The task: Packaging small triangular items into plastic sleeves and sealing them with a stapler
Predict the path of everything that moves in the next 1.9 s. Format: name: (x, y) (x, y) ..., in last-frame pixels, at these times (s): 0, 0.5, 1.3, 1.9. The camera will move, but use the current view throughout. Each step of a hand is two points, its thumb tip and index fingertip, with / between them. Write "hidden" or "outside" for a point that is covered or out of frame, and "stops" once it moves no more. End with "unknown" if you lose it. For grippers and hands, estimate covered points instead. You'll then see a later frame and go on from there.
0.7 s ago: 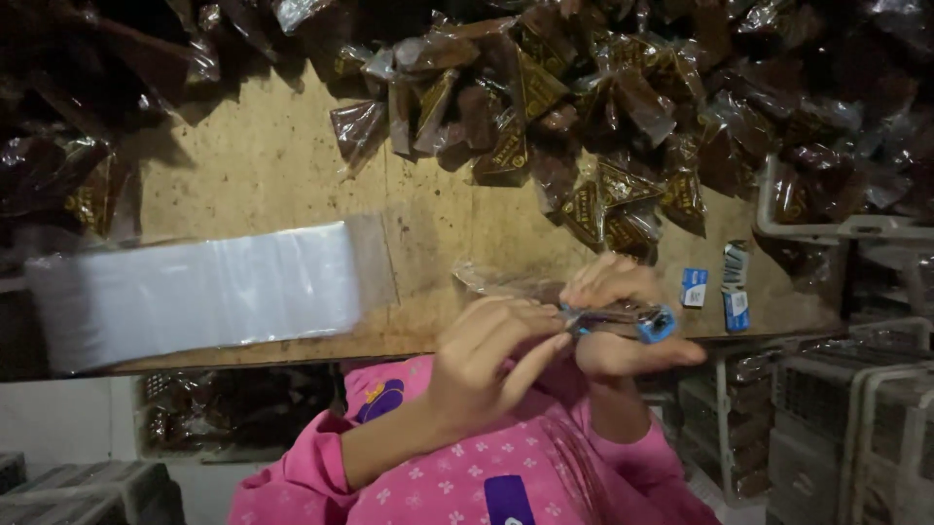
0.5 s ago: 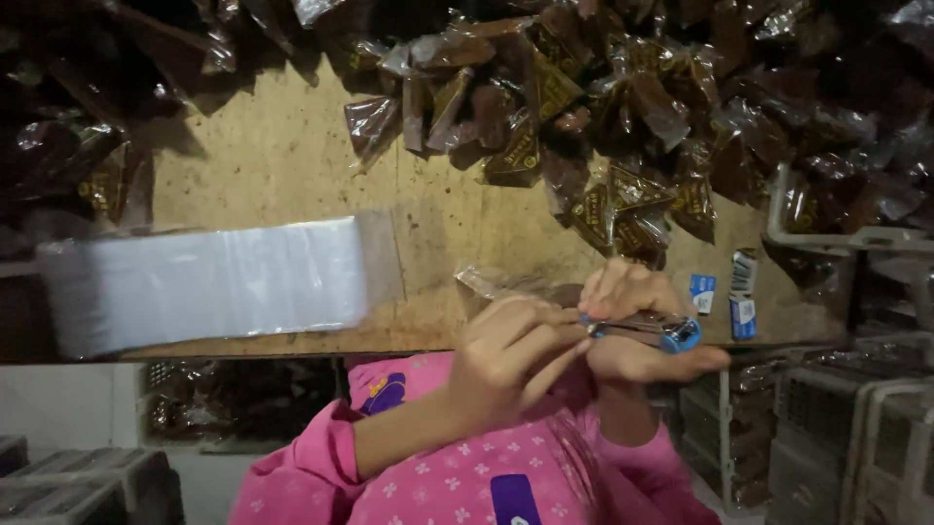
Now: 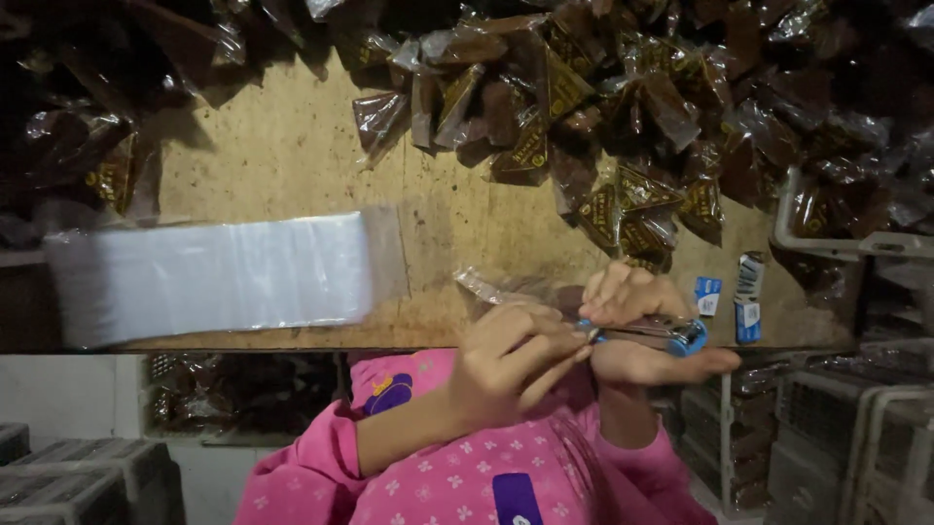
blue and metal stapler: (645, 334) (558, 247) (530, 250) (530, 250)
plastic sleeve filled with brown triangular items: (525, 295) (538, 311) (643, 424) hidden
left hand: (582, 352)/(578, 343) (529, 319)/(523, 311) (436, 254)/(428, 253) (297, 177)/(309, 197)
right hand: (728, 366)/(610, 321) (559, 232)/(554, 245) (637, 377)/(657, 358) (487, 294)/(485, 283)

